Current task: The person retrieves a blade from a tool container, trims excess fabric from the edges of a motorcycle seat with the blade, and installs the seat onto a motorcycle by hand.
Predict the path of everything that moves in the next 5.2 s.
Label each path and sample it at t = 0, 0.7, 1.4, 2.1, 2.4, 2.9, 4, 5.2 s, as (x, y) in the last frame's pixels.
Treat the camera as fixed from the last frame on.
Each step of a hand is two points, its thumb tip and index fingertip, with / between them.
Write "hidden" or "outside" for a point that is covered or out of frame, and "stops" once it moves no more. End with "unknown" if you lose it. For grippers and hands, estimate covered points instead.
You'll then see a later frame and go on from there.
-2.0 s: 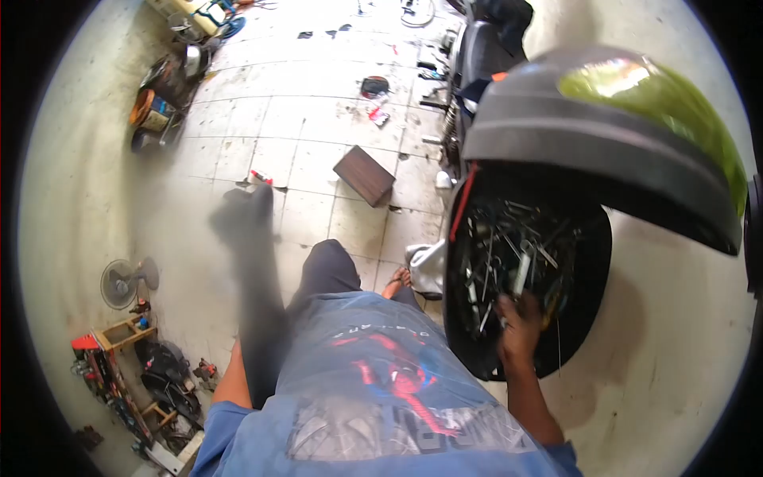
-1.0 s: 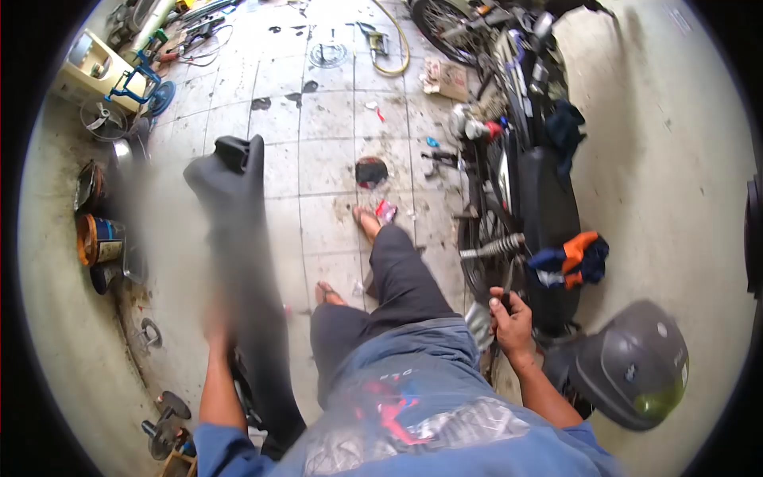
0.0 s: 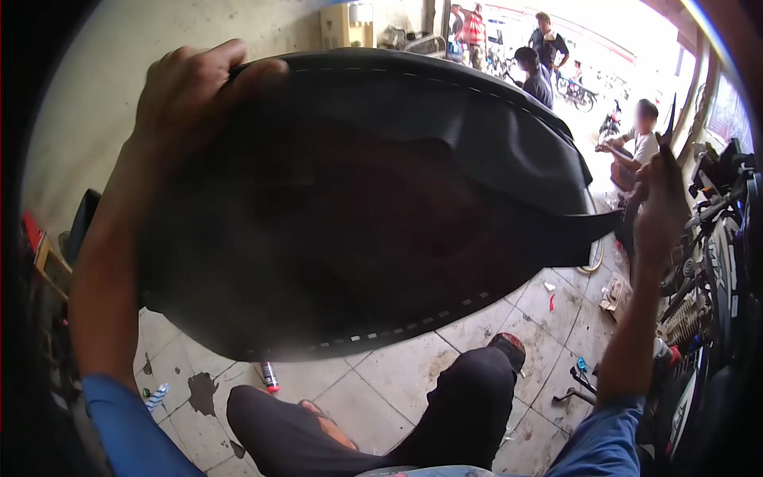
black motorcycle seat: (358, 203) (326, 460) (310, 420) (316, 415) (334, 408) (353, 409) (375, 421) (399, 393)
black-handled blade: (665, 149) (427, 340) (379, 376) (372, 379) (402, 375) (424, 376) (466, 367) (454, 369)
left hand: (275, 73)/(212, 83) (380, 408)/(369, 396) (341, 375)/(347, 382) (359, 378)/(360, 386) (352, 382)/(356, 389) (340, 384)/(357, 388) (327, 381)/(339, 390) (413, 394)/(411, 389)
right hand: (660, 158)/(655, 138) (441, 353)/(429, 336) (407, 380)/(383, 368) (386, 389)/(383, 375) (415, 388)/(408, 376) (440, 386)/(432, 376) (477, 376)/(471, 368) (468, 375)/(470, 373)

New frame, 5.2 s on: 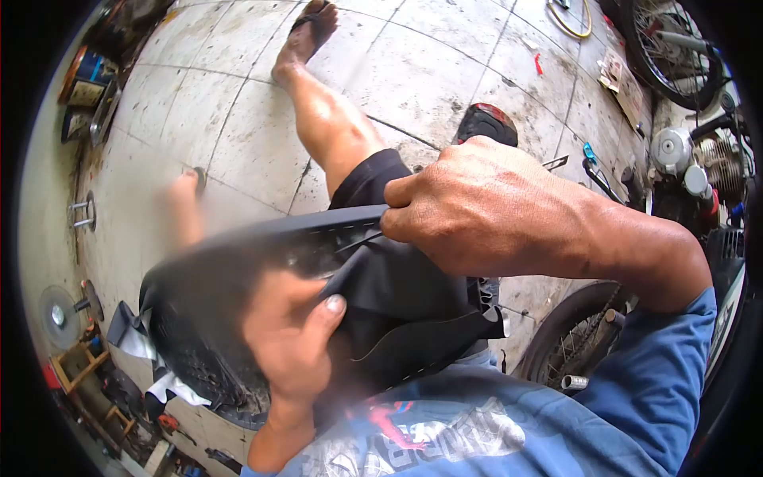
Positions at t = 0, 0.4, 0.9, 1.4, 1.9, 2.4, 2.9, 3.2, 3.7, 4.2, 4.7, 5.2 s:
black motorcycle seat: (304, 316) (338, 299) (352, 296) (380, 298) (403, 299) (375, 301) (423, 319) (401, 322) (375, 312) (373, 311) (499, 340) (358, 330)
black-handled blade: (399, 227) (455, 222) (454, 222) (485, 229) (496, 258) (510, 294) (509, 304) (490, 317) (465, 320) (451, 318) (533, 319) (522, 293)
left hand: (334, 304)/(325, 295) (305, 344)/(296, 334) (430, 301)/(392, 265) (422, 335)/(401, 318) (369, 351)/(360, 331) (277, 308)/(276, 299) (484, 269)/(489, 250) (454, 283)/(458, 277) (444, 269)/(445, 265) (431, 234)/(432, 234) (522, 282)/(522, 250) (320, 189)/(305, 172)
right hand: (434, 237)/(439, 226) (493, 228)/(491, 217) (488, 226)/(477, 213) (509, 236)/(514, 230) (511, 278)/(510, 269) (511, 305)/(509, 290) (512, 315)/(514, 310) (489, 331)/(491, 308) (462, 328)/(457, 302) (451, 331)/(445, 308) (546, 283)/(543, 259) (524, 287)/(517, 260)

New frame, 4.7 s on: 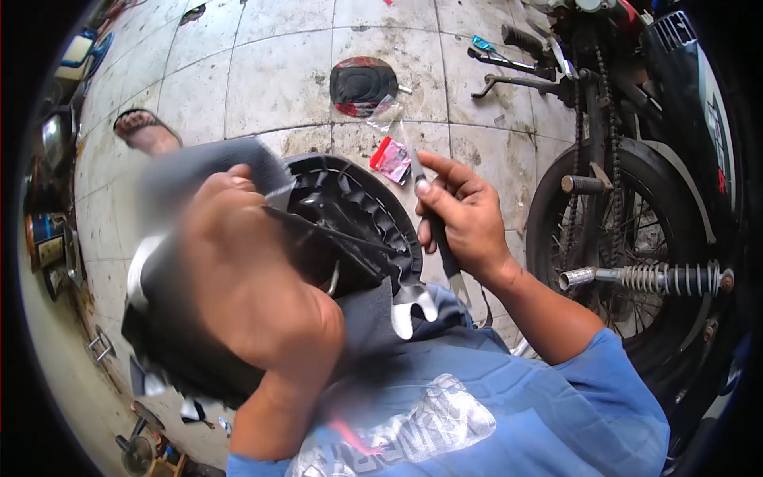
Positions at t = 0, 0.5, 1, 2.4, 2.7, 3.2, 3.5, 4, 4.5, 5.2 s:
black motorcycle seat: (268, 274) (235, 315) (237, 302) (253, 274) (248, 277) (233, 300) stops
black-handled blade: (438, 233) (403, 211) (344, 197) (338, 207) (341, 228) (347, 255) (329, 260) (328, 249) (339, 262) (335, 269)
left hand: (233, 207)/(239, 178) (150, 224)/(147, 219) (257, 244)/(242, 228) (253, 191)/(249, 186) (222, 168)/(224, 162) (279, 209)/(258, 164) (274, 204)/(267, 207) (281, 201)/(274, 205) (284, 177)/(277, 183) (232, 102)/(239, 108)
right hand: (421, 186)/(414, 163) (393, 203)/(384, 180) (349, 214)/(336, 175) (336, 222)/(322, 205) (331, 234)/(321, 209) (332, 247)/(332, 218) (315, 258)/(313, 225) (314, 252)/(312, 218) (323, 254)/(316, 224) (314, 259)/(309, 225)

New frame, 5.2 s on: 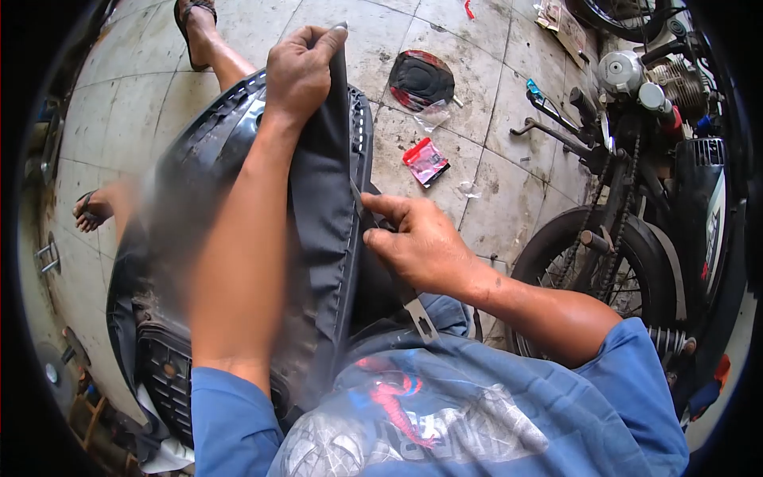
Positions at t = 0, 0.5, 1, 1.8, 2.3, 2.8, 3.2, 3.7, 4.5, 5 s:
black motorcycle seat: (238, 256) (234, 251) (240, 244) (223, 276) (60, 289) (267, 308) (209, 311) (158, 323) (156, 315) (176, 300)
black-handled blade: (387, 250) (378, 260) (370, 278) (482, 218) (539, 160) (350, 26) (192, 172) (149, 218) (163, 195) (216, 163)
left hand: (342, 32)/(340, 43) outside/(300, 10) outside/(262, 10) (164, 172)/(173, 127) unknown
right hand: (373, 233)/(366, 195) (363, 251)/(360, 217) (350, 266)/(352, 233) (472, 194)/(466, 169) (547, 147)/(529, 103) (403, 115)/(333, 37) (242, 178)/(197, 167) (185, 223)/(148, 209) (205, 196)/(168, 184) (275, 166)/(214, 156)

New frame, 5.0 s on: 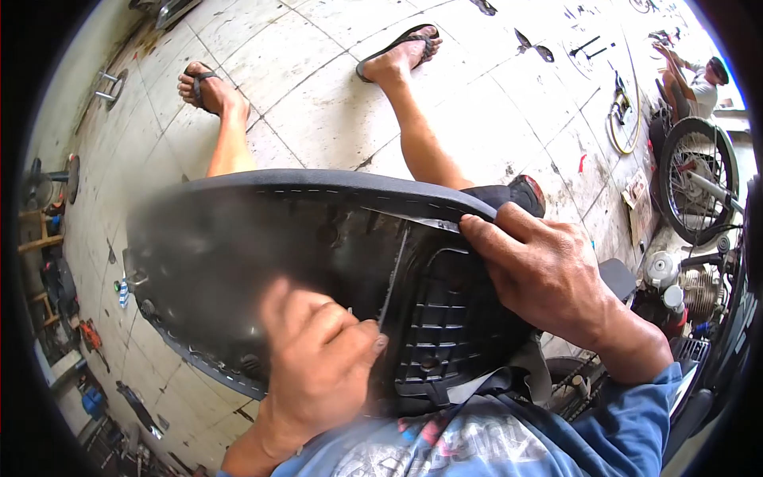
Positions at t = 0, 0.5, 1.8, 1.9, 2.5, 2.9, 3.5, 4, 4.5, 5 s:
black motorcycle seat: (334, 286) (356, 287) (378, 301) (371, 301) (448, 351) (449, 374) (388, 362) (371, 349) (409, 349) (430, 347)
black-handled blade: (465, 228) (515, 248) (554, 287) (560, 295) (626, 308) (516, 426) (516, 311) (496, 325) (530, 333) (546, 339)
left hand: (377, 345)/(369, 340) (371, 411)/(370, 404) outside outside (470, 313)/(442, 302) (499, 304)/(442, 324) (443, 348)/(427, 354) (421, 360)/(408, 364) (415, 394)/(400, 398) (399, 391)/(384, 382)
right hand: (502, 263)/(480, 230) (531, 274)/(520, 249) (565, 305)/(562, 292) (567, 310)/(565, 297) (630, 316)/(600, 289) (521, 429)/(516, 422) (552, 332)/(534, 300) (542, 348)/(510, 316) (562, 366)/(547, 328) (568, 370)/(559, 335)

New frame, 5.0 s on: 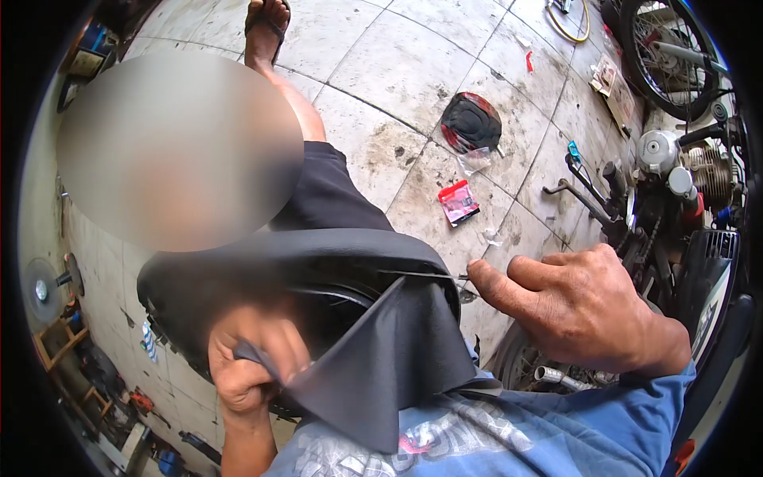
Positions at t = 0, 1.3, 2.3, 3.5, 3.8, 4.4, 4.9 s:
black motorcycle seat: (304, 316) (366, 291) (334, 262) (358, 267) (334, 277) (341, 266) (335, 262)
black-handled blade: (471, 279) (493, 320) (449, 244) (481, 294) (473, 282) (459, 292) (454, 283)
left hand: (274, 367)/(255, 359) (252, 135)/(262, 40) (405, 224)/(406, 220) (453, 326)/(464, 303) (367, 248)/(391, 221) (414, 262)/(415, 250) (414, 250)/(410, 241)
right hand: (523, 316)/(486, 270) (504, 348)/(500, 313) (461, 269)/(452, 243) (492, 269)/(477, 262) (475, 279)/(460, 265) (462, 316)/(461, 269) (462, 299)/(446, 263)

